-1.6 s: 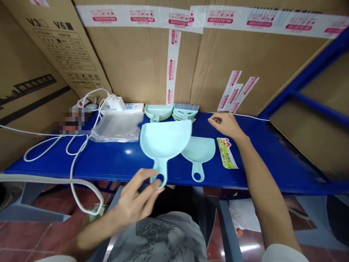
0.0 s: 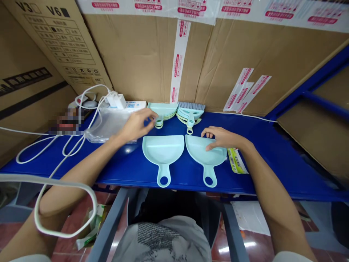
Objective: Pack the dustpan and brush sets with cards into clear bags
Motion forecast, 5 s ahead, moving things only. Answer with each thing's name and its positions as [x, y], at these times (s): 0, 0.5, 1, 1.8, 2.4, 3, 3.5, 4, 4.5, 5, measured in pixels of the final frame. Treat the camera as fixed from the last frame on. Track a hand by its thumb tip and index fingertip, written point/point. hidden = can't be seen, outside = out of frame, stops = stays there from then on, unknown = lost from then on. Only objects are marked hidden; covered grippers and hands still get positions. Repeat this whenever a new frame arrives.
light blue hand brush: hidden hidden hidden hidden hidden [192, 104] [156, 152] stops
light blue hand brush: [191, 110] [191, 110] [191, 110] [191, 110] [190, 109] [197, 102] [167, 148] [179, 142] [205, 152] [202, 151]
left hand: [154, 122]/[157, 119] [165, 151]/[177, 141] [165, 152]/[177, 141] [167, 147]/[177, 139] [160, 125]/[161, 123] [154, 113]/[156, 113] [138, 102]/[143, 107] [141, 104]/[146, 109] [146, 108]/[148, 113] [147, 109]/[149, 114]
right hand: [203, 150]/[201, 138] [202, 150]/[199, 138] [200, 148]/[198, 137] [200, 141]/[198, 131] [187, 125]/[189, 125] [204, 107]/[204, 110] [158, 178]/[154, 177] [188, 183]/[180, 170] [208, 189]/[206, 184] [205, 183]/[202, 182]

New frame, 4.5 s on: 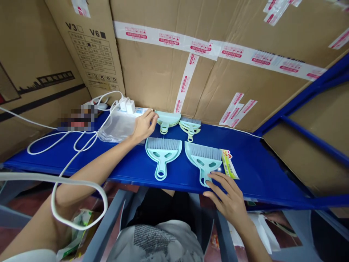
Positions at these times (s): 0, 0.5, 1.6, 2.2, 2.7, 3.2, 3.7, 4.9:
light blue dustpan: [204, 159] [202, 159] [203, 159] [173, 132] [177, 132] [182, 124] [184, 125] [178, 131]
light blue hand brush: [204, 157] [203, 156] [203, 156] [170, 132] [174, 132] [180, 124] [181, 125] [176, 131]
left hand: [157, 115]/[158, 120] [158, 116]/[159, 120] [159, 117]/[160, 121] [165, 118]/[169, 124] [172, 127]/[169, 125] [166, 118]/[164, 125] [168, 121]/[168, 121] [172, 134]/[172, 136]
right hand: [206, 189]/[205, 184] [203, 184]/[202, 182] [210, 174]/[204, 163] [202, 134]/[187, 136] [193, 138]/[191, 132] [200, 131]/[197, 130] [200, 131]/[199, 131] [194, 138]/[192, 136]

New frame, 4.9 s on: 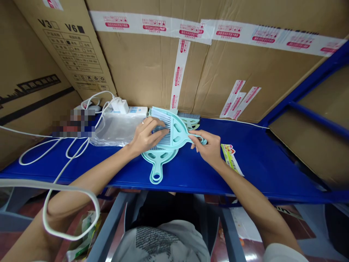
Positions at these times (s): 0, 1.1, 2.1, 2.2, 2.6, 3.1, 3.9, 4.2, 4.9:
light blue dustpan: [171, 130] [172, 130] [178, 129] [177, 130] [176, 129] [180, 127] [188, 127] [174, 134] [208, 157]
light blue hand brush: [169, 130] [170, 130] [176, 129] [175, 130] [174, 129] [177, 126] [186, 127] [172, 133] [208, 154]
left hand: [166, 133]/[167, 135] [162, 131]/[166, 131] [161, 129]/[163, 130] [161, 128]/[163, 129] [164, 131]/[165, 130] [161, 126]/[161, 127] [160, 121]/[167, 126] [167, 130]/[171, 127] [166, 132]/[168, 132]
right hand: [189, 136]/[188, 134] [187, 138]/[185, 136] [192, 133]/[190, 131] [192, 133]/[190, 132] [191, 133]/[189, 132] [196, 130]/[195, 128] [211, 123]/[208, 122] [210, 122]/[199, 135] [214, 147]/[207, 134]

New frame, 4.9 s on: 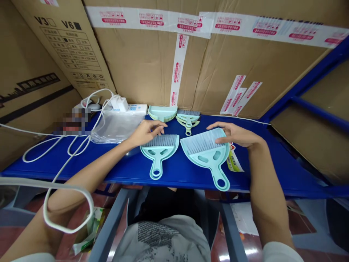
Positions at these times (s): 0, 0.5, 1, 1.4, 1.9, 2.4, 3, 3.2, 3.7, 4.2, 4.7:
light blue dustpan: [207, 152] [203, 152] [198, 151] [198, 151] [198, 151] [198, 151] [199, 154] stops
light blue hand brush: [207, 148] [203, 149] [198, 147] [198, 147] [198, 147] [198, 147] [198, 151] [199, 151] stops
yellow-green label card: [234, 159] [234, 159] [234, 159] [234, 159] [234, 159] [234, 159] [234, 159] [234, 159] [233, 156] [234, 153] [235, 136]
stack of yellow-green label cards: [234, 160] [234, 160] [234, 160] [234, 160] [234, 160] [234, 160] [234, 160] [234, 160] [234, 160] [236, 156] [239, 153]
left hand: [165, 128]/[168, 128] [166, 132]/[170, 133] [165, 131]/[169, 131] [162, 128]/[167, 128] [163, 129]/[167, 129] [166, 133]/[170, 132] [170, 153]/[176, 141] [170, 153]/[176, 141] [170, 151]/[175, 139] [171, 147]/[175, 139] [170, 141]/[173, 136]
right hand: [213, 143]/[207, 129] [205, 147]/[214, 138] [199, 131]/[202, 129] [163, 159]/[156, 152] [163, 161]/[156, 156] [171, 158]/[163, 156] [199, 151]/[195, 138] [200, 151]/[196, 139] [225, 143]/[226, 138] [228, 139]/[231, 139] [237, 128]/[235, 128]

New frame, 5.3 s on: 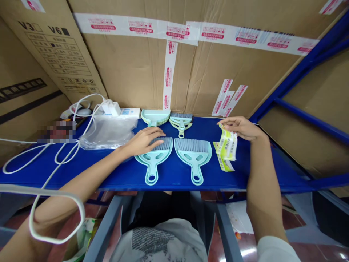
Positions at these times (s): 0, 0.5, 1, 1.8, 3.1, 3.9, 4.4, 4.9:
yellow-green label card: hidden hidden hidden hidden [195, 143] [189, 148] stops
yellow-green label card: [228, 144] [234, 155] [230, 153] [222, 151] [198, 133] [192, 124] [170, 143] [170, 138]
left hand: [163, 142]/[166, 138] [163, 143]/[165, 138] [162, 143]/[165, 138] [162, 142]/[165, 137] [162, 142]/[165, 136] [163, 142]/[168, 125] [167, 149]/[167, 141] [165, 144]/[164, 140]
right hand: [223, 129]/[217, 125] [221, 142]/[226, 143] [222, 139]/[223, 141] [218, 142]/[215, 140] [209, 136]/[204, 128] [203, 124]/[202, 124] [187, 144]/[181, 142] [182, 144]/[179, 137]

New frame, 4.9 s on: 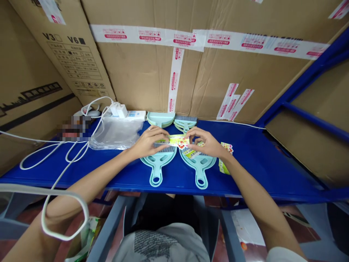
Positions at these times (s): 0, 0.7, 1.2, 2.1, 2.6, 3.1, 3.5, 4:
yellow-green label card: [177, 141] [180, 138] [177, 143] [163, 147] stops
left hand: [170, 146]/[169, 142] [167, 139]/[169, 139] [171, 151]/[167, 148] [160, 150]/[163, 145] [161, 150]/[163, 143] [162, 149]/[163, 143] [162, 149]/[163, 144] [157, 165]/[169, 143]
right hand: [187, 147]/[184, 140] [186, 143]/[182, 138] [183, 146]/[178, 144] [199, 157]/[189, 143] [193, 153]/[192, 148] [192, 152]/[192, 147] [192, 153]/[191, 147] [192, 157]/[186, 142]

